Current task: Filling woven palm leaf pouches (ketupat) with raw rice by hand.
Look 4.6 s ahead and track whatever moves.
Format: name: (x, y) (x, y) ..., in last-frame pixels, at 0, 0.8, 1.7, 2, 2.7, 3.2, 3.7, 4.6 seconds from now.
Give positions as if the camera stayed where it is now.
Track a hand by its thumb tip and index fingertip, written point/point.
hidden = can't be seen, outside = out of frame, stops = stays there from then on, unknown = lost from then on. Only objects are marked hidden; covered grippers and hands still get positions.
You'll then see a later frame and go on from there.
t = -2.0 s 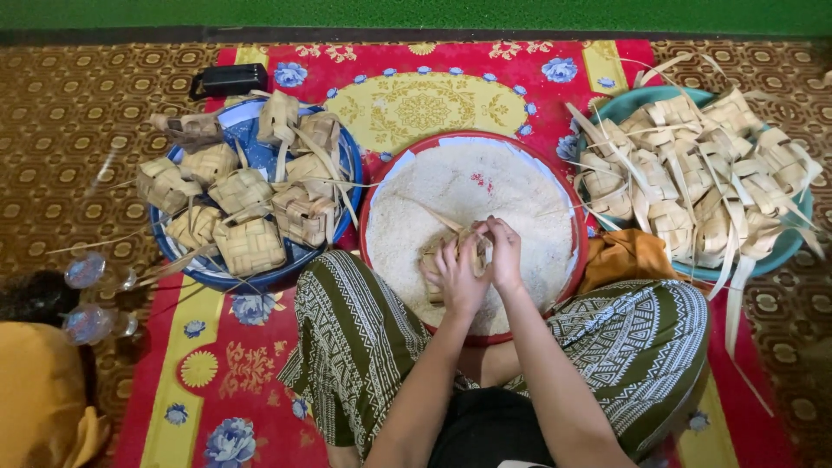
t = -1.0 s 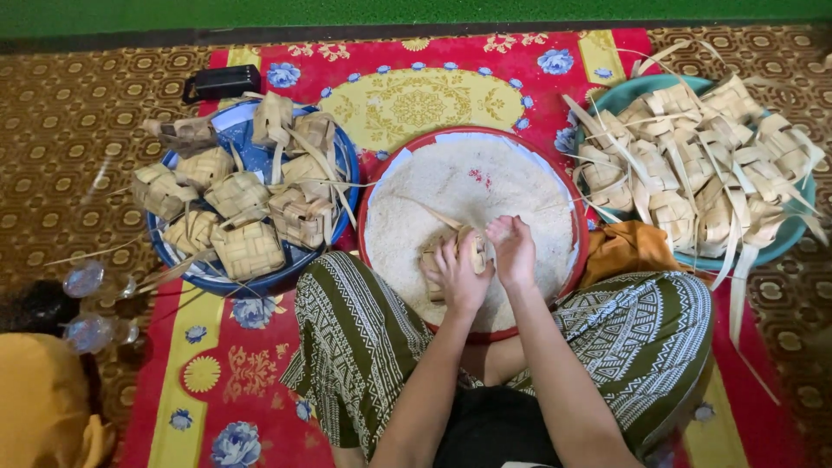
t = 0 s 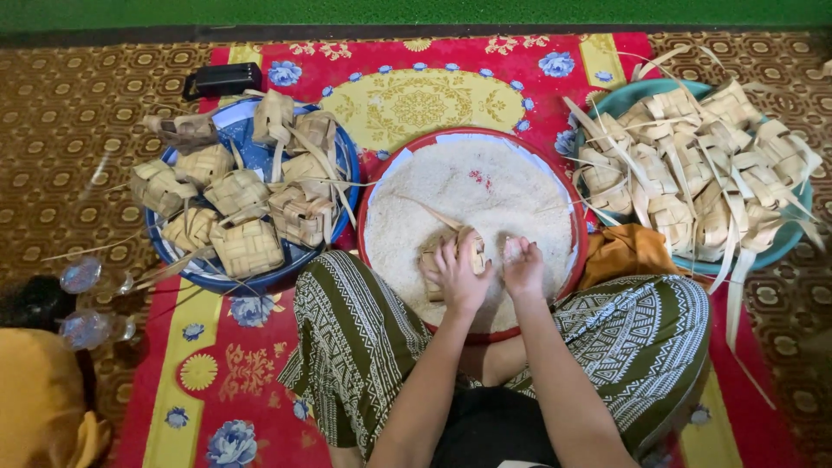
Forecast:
right hand: (534, 241)/(522, 237) (524, 228)/(515, 223) (512, 215)/(486, 219) (533, 214)/(505, 211) (534, 227)/(516, 221) (510, 211)/(490, 212) (511, 233)/(496, 229) (507, 222)/(501, 204)

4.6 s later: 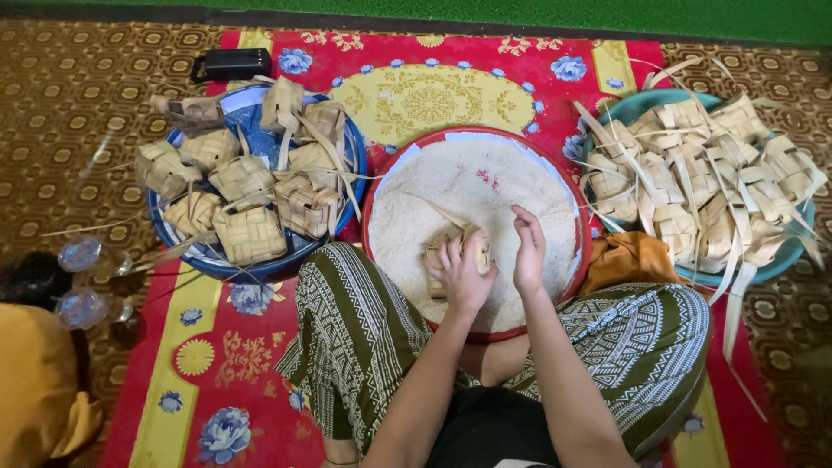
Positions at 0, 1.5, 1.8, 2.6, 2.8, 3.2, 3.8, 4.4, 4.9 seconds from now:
right hand: (518, 222)/(513, 205) (510, 239)/(503, 233) (528, 241)/(515, 236) (523, 218)/(510, 212) (517, 236)/(511, 234) (533, 244)/(524, 243) (523, 217)/(500, 217) (529, 245)/(516, 237) (514, 214)/(498, 222)

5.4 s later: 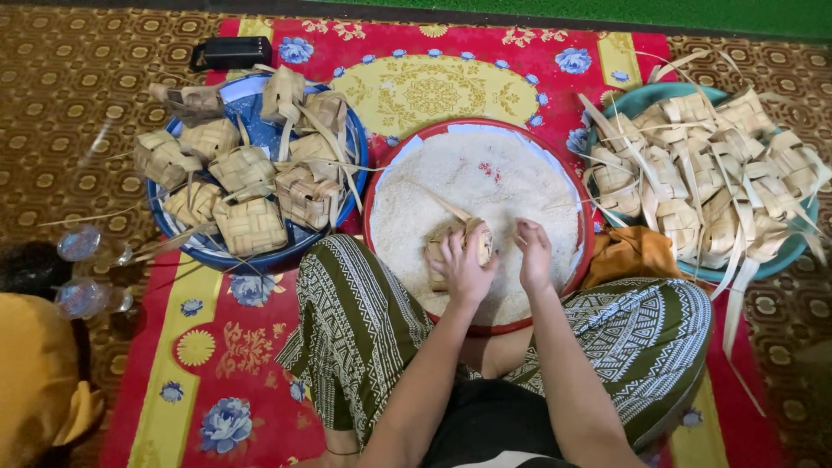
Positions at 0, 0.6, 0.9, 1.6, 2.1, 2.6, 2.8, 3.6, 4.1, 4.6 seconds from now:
right hand: (524, 224)/(516, 220) (529, 218)/(517, 218) (507, 213)/(494, 218) (517, 241)/(513, 227) (529, 210)/(514, 212) (521, 215)/(513, 209) (520, 234)/(514, 231) (516, 212)/(497, 214) (515, 239)/(509, 231) (533, 220)/(521, 218)

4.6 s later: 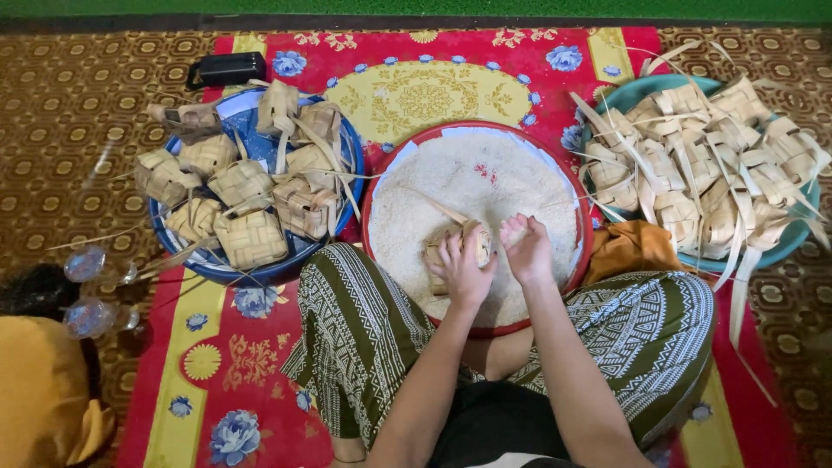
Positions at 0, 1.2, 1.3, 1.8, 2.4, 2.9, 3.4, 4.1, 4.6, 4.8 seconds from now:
woven palm leaf pouch: (456, 256) (466, 249) (463, 247) (463, 238) (459, 245) (464, 247) stops
left hand: (493, 255)/(479, 227) (460, 223)/(463, 213) (458, 224)/(461, 214) (457, 219)/(459, 210) (449, 219)/(454, 211) (482, 234)/(468, 218) (489, 252)/(483, 226) stops
right hand: (530, 217)/(517, 216) (454, 266)/(467, 225) (452, 272)/(465, 228) (468, 257)/(478, 223) (466, 259)/(466, 228) (461, 280)/(473, 230) (506, 232)/(507, 224) (525, 202)/(509, 208) (524, 211)/(513, 205) (507, 233)/(500, 227)

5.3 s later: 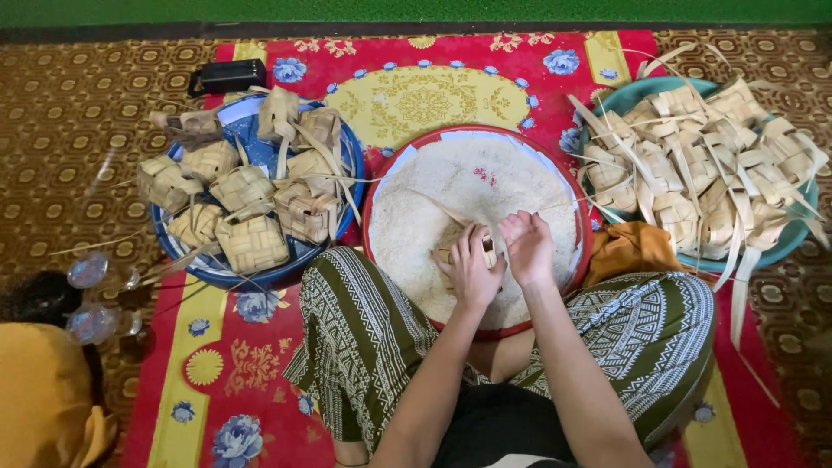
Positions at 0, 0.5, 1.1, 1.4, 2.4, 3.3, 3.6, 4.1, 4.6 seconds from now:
right hand: (534, 213)/(518, 211) (539, 227)/(530, 216) (539, 226)/(524, 220) (494, 220)/(478, 216) (536, 222)/(522, 217) (522, 246)/(514, 240) (533, 225)/(519, 221) (524, 226)/(514, 215) (532, 245)/(523, 235)

